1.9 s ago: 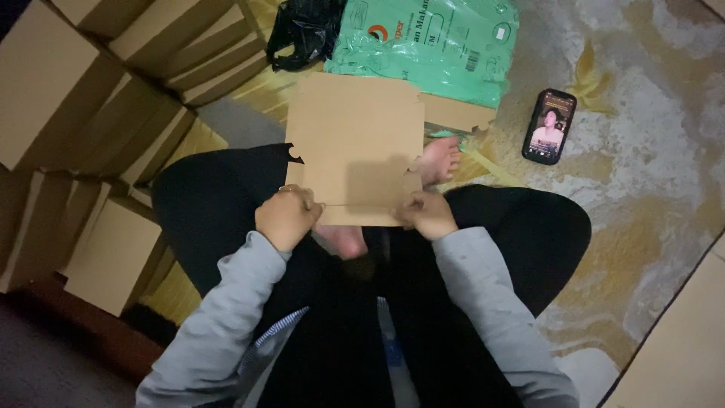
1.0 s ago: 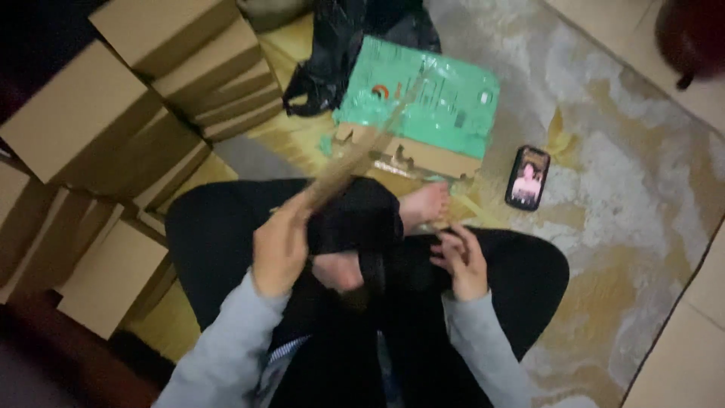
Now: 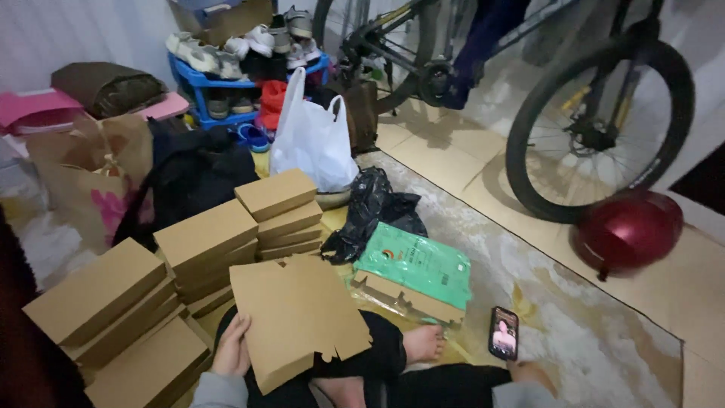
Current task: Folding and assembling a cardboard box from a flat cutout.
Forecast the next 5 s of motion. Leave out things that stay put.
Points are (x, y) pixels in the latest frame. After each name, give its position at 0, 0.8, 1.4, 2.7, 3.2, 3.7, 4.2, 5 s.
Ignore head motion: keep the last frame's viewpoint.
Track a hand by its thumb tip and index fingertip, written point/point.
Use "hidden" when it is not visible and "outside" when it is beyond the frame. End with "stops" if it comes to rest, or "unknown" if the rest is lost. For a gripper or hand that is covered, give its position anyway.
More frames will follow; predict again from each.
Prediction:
brown cardboard box cutout: (297, 315) (323, 289) (349, 293) (379, 244) (391, 255) (393, 257) (355, 226) (403, 236)
left hand: (246, 313)/(255, 300) (244, 316)/(255, 299) (341, 347)/(363, 328) (359, 264)/(351, 255) (361, 282)/(354, 257) (371, 282)/(353, 263) (314, 259)/(295, 248) (323, 259)/(309, 246)
right hand: (509, 370)/(514, 383) (488, 341)/(498, 334) (396, 403)/(392, 385) (360, 316)/(357, 292) (367, 305)/(384, 265) (367, 306)/(383, 265) (405, 287)/(402, 282) (416, 288)/(418, 304)

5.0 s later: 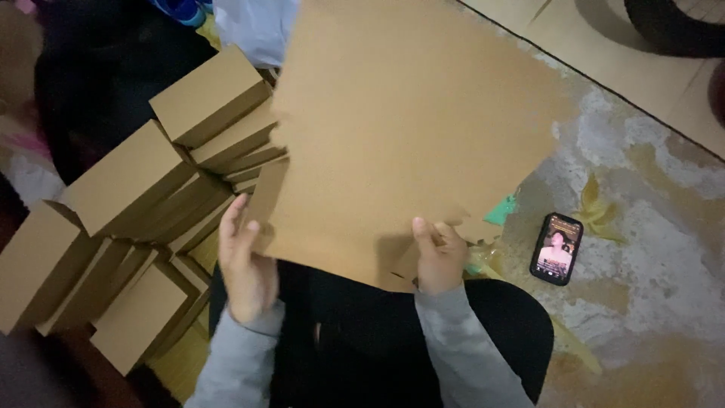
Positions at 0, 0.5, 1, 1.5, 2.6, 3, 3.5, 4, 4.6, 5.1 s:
brown cardboard box cutout: (391, 153) (325, 195) (324, 209) (323, 290) (372, 283) (355, 338) (326, 336) (319, 224) (332, 236) (337, 227)
left hand: (252, 223)/(241, 196) (266, 227)/(239, 200) (278, 243)/(269, 245) (256, 263)/(265, 261) (354, 318)/(360, 312) (319, 329)/(342, 339) (265, 327)/(292, 307) (244, 244)/(247, 268) (275, 233)/(264, 244) (280, 242)/(274, 228)
right hand: (417, 224)/(420, 244) (385, 233)/(406, 258) (399, 237)/(402, 235) (391, 259)/(378, 249) (384, 285)/(380, 290) (397, 281)/(417, 296) (401, 238)/(418, 271) (472, 221)/(415, 215) (374, 241)/(376, 229) (395, 237)/(397, 223)

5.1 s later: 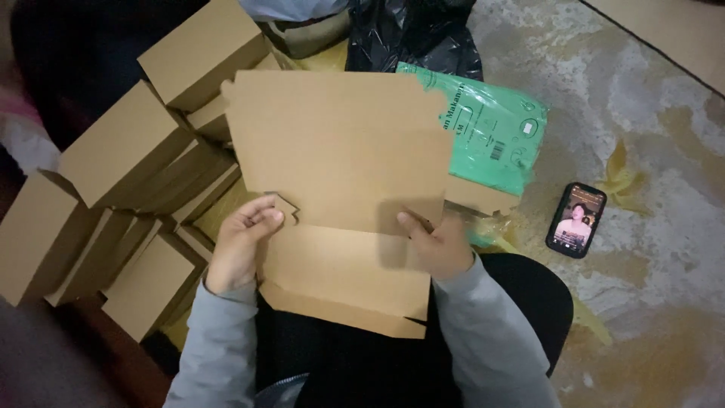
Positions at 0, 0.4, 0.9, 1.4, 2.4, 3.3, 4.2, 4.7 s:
brown cardboard box cutout: (342, 202) (341, 203) (334, 187) (328, 181) (344, 208) (337, 227) (338, 250) (331, 246)
left hand: (282, 217)/(276, 202) (277, 215)/(277, 212) (276, 210)/(275, 212) (272, 211)/(274, 212) (282, 220)/(281, 221) (259, 213)/(252, 226) (263, 219)/(258, 218) (236, 204)/(247, 216)
right hand: (404, 213)/(406, 198) (409, 210)/(413, 191) (411, 199)/(429, 207) (404, 209)/(401, 199) (414, 194)/(419, 197) (389, 221)/(392, 211) (393, 227)/(390, 226) (384, 232)/(379, 234)

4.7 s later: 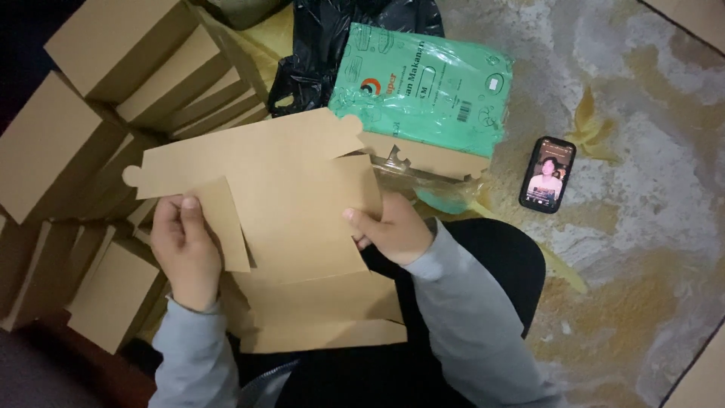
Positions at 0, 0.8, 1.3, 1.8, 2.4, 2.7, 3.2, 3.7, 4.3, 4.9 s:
brown cardboard box cutout: (294, 232) (293, 230) (294, 236) (310, 244) (314, 241) (310, 241) (302, 247) (308, 245) (303, 248) (302, 249)
left hand: (181, 201)/(197, 212) (175, 214)/(192, 227) (184, 209)/(200, 223) (211, 213)/(227, 230) (211, 210)/(229, 225) (210, 205)/(227, 219) (186, 207)/(155, 225) (200, 200)/(212, 190) (198, 192)/(182, 189) (166, 190)/(180, 206)
right hand: (349, 211)/(346, 214) (371, 187)/(351, 163) (343, 232)/(345, 189) (362, 181)/(360, 226) (368, 191)/(369, 219) (377, 184)/(370, 212) (356, 202)/(377, 226) (359, 194)/(345, 208) (362, 208)/(380, 229) (358, 206)/(377, 226)

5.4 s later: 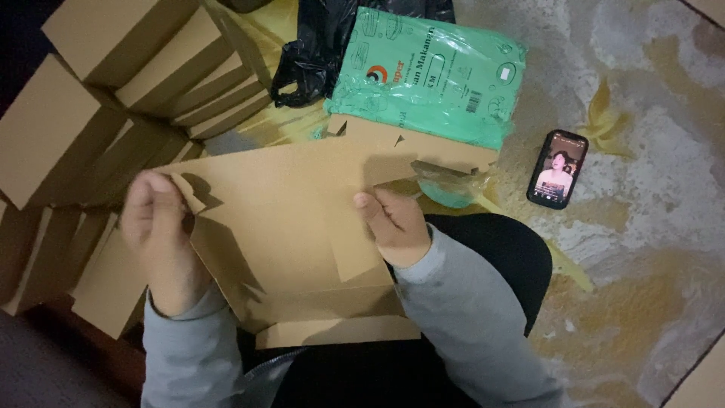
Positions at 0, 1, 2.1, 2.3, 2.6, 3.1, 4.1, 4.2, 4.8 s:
brown cardboard box cutout: (306, 244) (308, 250) (314, 250) (313, 249) (311, 250) (328, 249) (329, 261) (329, 261) (325, 256)
left hand: (163, 181)/(186, 199) (201, 190)/(223, 181) (204, 184)/(226, 184) (203, 184)/(223, 177) (208, 193)/(228, 184) (229, 207)/(243, 191) (242, 203)/(258, 194) (239, 202)/(258, 196) (229, 218)/(217, 163)
right hand: (362, 202)/(376, 219) (386, 183)/(402, 197) (383, 193)/(388, 165) (387, 229)/(387, 156) (361, 228)/(379, 160) (412, 174)/(406, 195) (406, 184)/(416, 215) (417, 178)/(429, 220) (407, 180)/(412, 217)

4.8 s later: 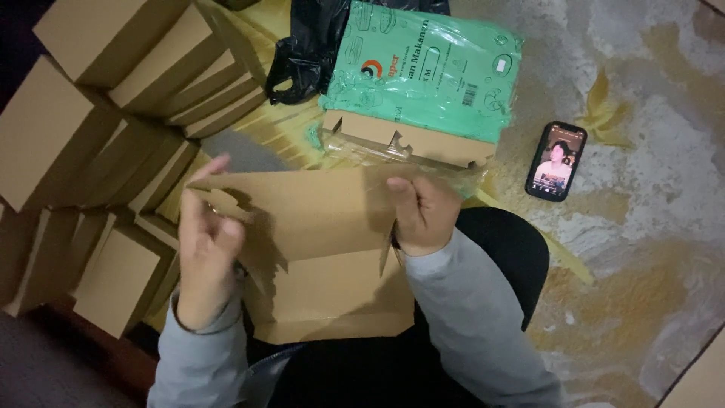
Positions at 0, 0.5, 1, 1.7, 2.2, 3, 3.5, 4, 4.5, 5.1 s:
brown cardboard box cutout: (319, 252) (319, 238) (316, 235) (312, 233) (312, 239) (311, 246) (303, 275) (289, 265) (307, 269) (316, 283)
left hand: (221, 215)/(209, 161) (230, 190)/(181, 147) (198, 185)/(188, 153) (232, 194)/(204, 221) (229, 211)/(193, 236) (229, 206)/(210, 204) (206, 225)/(207, 223) (187, 285)/(180, 273) (273, 318)/(284, 308) (297, 343)/(277, 277)
right hand: (400, 174)/(408, 211) (338, 207)/(410, 116) (393, 182)/(413, 133) (391, 160)/(390, 142) (377, 167)/(378, 147) (371, 165)/(369, 146) (365, 183)/(356, 200) (414, 202)/(407, 168) (315, 307)/(300, 226) (323, 300)/(375, 273)

